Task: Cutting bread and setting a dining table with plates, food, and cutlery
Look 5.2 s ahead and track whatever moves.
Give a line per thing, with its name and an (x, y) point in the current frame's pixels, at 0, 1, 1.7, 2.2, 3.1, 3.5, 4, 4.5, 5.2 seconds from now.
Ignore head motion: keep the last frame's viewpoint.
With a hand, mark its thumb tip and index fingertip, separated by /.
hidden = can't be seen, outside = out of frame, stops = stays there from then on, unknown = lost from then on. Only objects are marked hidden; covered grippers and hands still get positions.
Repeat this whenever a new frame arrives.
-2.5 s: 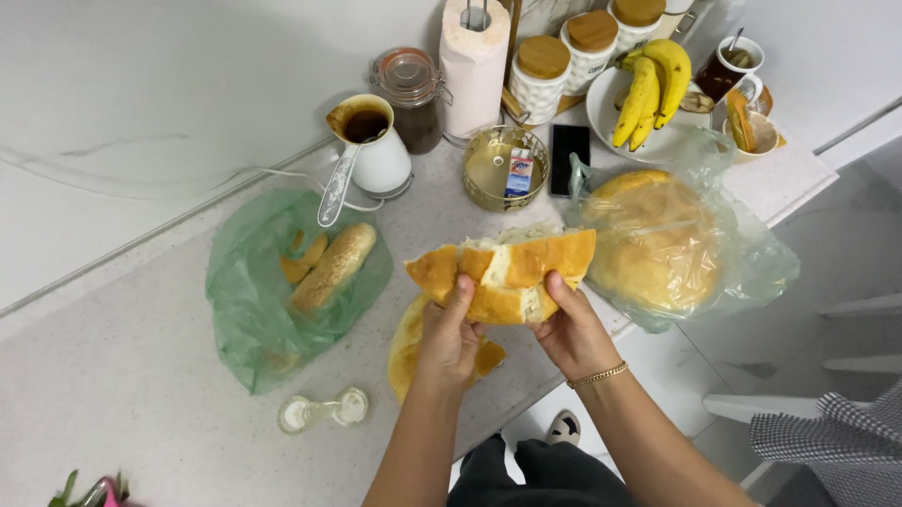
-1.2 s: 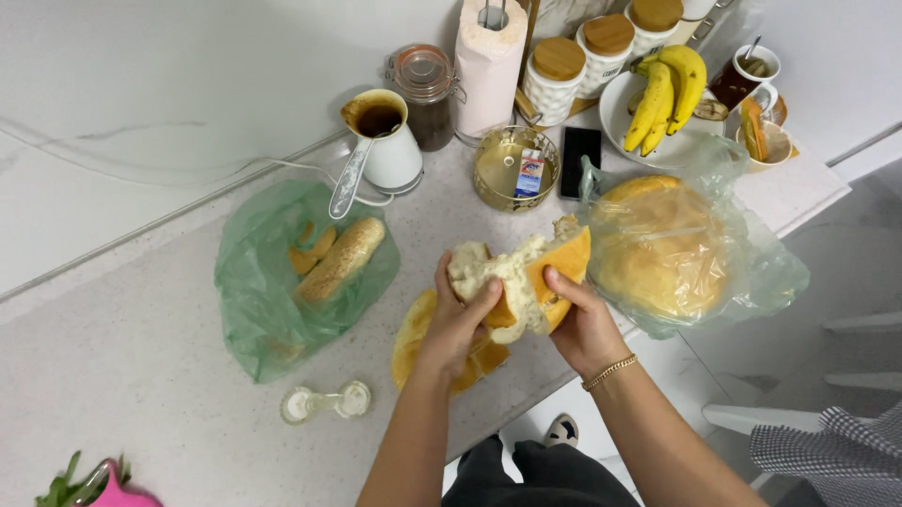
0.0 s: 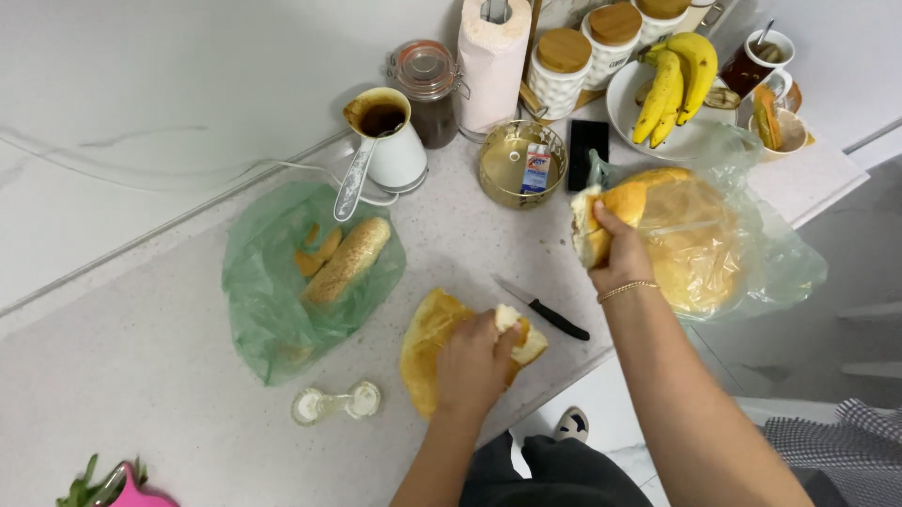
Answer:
small torn bread wedge: (519, 335) (691, 335) outside outside outside outside outside hidden hidden
small torn bread piece: (603, 218) outside outside hidden outside hidden hidden hidden hidden
left hand: (518, 329)/(498, 326) (701, 317)/(673, 293) outside outside outside outside outside outside outside
right hand: (595, 202)/(596, 204) (884, 415)/(901, 409) outside unknown

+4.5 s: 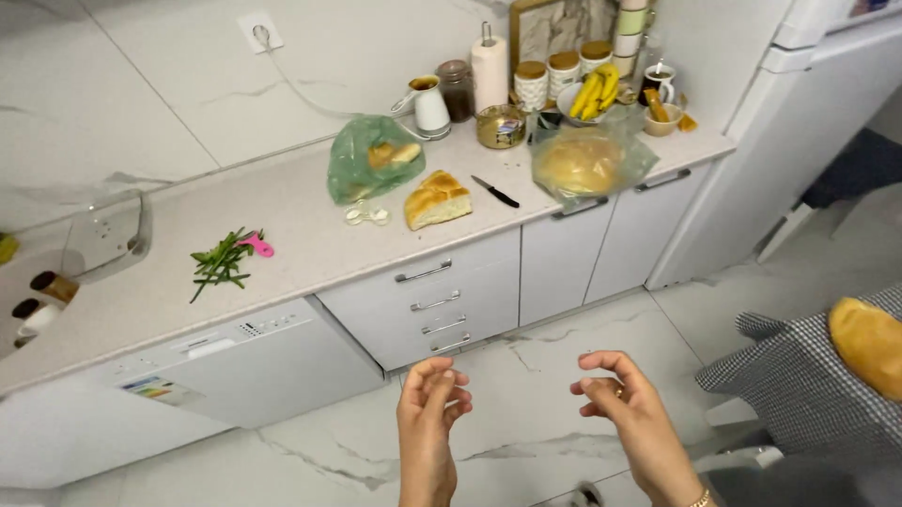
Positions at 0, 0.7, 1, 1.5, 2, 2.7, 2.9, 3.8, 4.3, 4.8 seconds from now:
thick scored bread chunk: (430, 203) (430, 203) (426, 202) (428, 191) (424, 165) (436, 153) (439, 164) (428, 156) (429, 153) (437, 178)
left hand: (448, 374)/(449, 364) (414, 217)/(410, 214) (417, 197)/(409, 206) (421, 155)/(417, 182) (419, 129)/(419, 144) (429, 121)/(424, 134) (436, 128)/(432, 142) (396, 107)/(423, 128) (431, 119)/(431, 132) (420, 127)/(441, 146)
right hand: (587, 380)/(583, 367) (481, 185)/(477, 183) (460, 183)/(464, 182) (435, 163)/(454, 178) (434, 124)/(443, 141) (432, 123)/(451, 119) (435, 131)/(451, 125) (450, 145)/(459, 140) (441, 122)/(452, 120) (459, 126)/(443, 148)

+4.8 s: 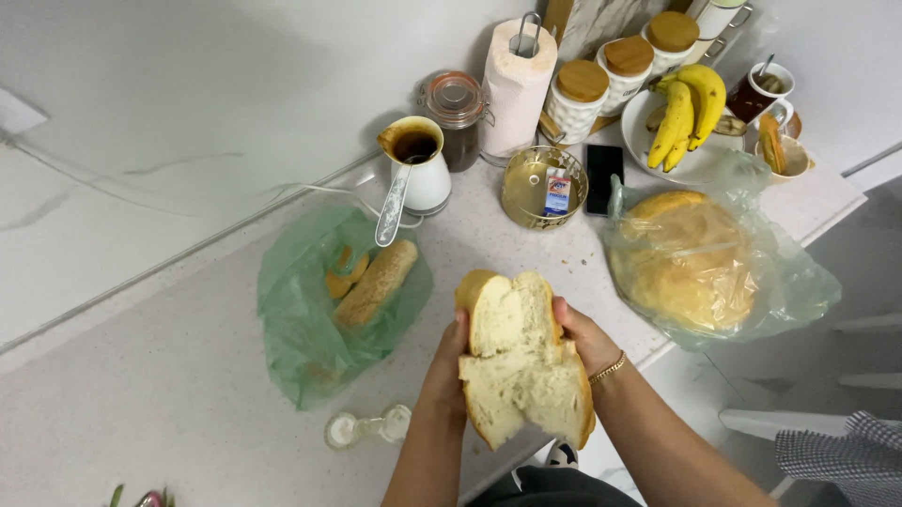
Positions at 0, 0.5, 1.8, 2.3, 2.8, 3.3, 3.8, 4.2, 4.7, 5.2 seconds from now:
thick scored bread chunk: (496, 359) (486, 337) (753, 448) outside hidden hidden hidden hidden outside outside
cracked bread wedge: hidden (535, 371) outside outside hidden hidden hidden hidden outside outside
left hand: (471, 308)/(497, 307) (485, 334)/(480, 330) (644, 353)/(636, 335) outside unknown
right hand: (545, 295)/(502, 310) (514, 309)/(500, 313) outside outside unknown

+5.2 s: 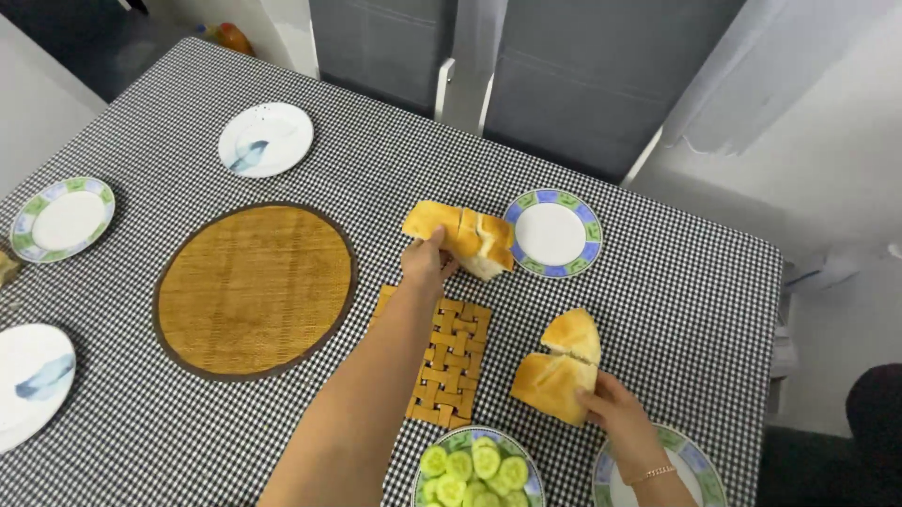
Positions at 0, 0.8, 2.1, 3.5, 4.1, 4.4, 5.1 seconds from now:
cracked bread wedge: (561, 368) outside hidden hidden hidden hidden hidden
left hand: (438, 229)/(438, 234) outside unknown
right hand: (578, 382)/(577, 372) outside unknown

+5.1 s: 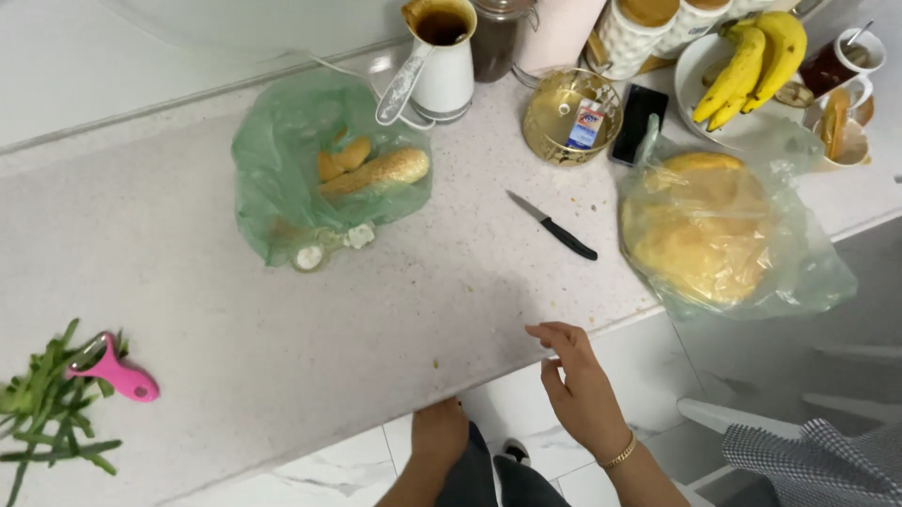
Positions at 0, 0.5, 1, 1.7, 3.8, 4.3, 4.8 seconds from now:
white cutlery drawer: hidden (437, 384) (455, 473) outside stops
left hand: (475, 427)/(476, 387) (470, 431)/(452, 386) outside outside unknown
right hand: (552, 364)/(528, 331) (618, 438)/(592, 407) outside/(642, 499) (553, 489)/(555, 472) outside outside outside

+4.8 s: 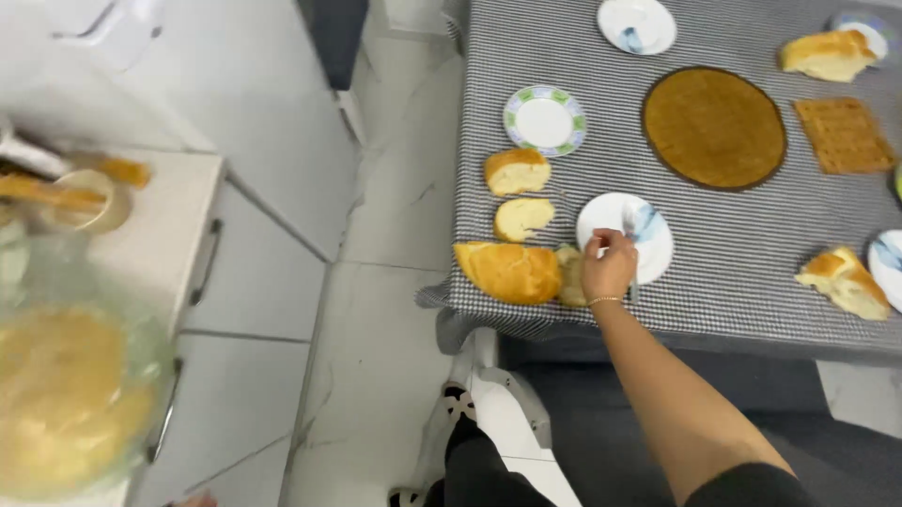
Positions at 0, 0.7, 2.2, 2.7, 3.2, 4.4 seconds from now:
metal fork: hidden hidden (532, 121) (540, 143) (528, 130) (528, 130)
left hand: (231, 473)/(226, 451) outside unknown
right hand: (598, 239)/(598, 235) outside (529, 115)/(530, 121) (549, 138)/(540, 144) (456, 134)/(462, 146) outside

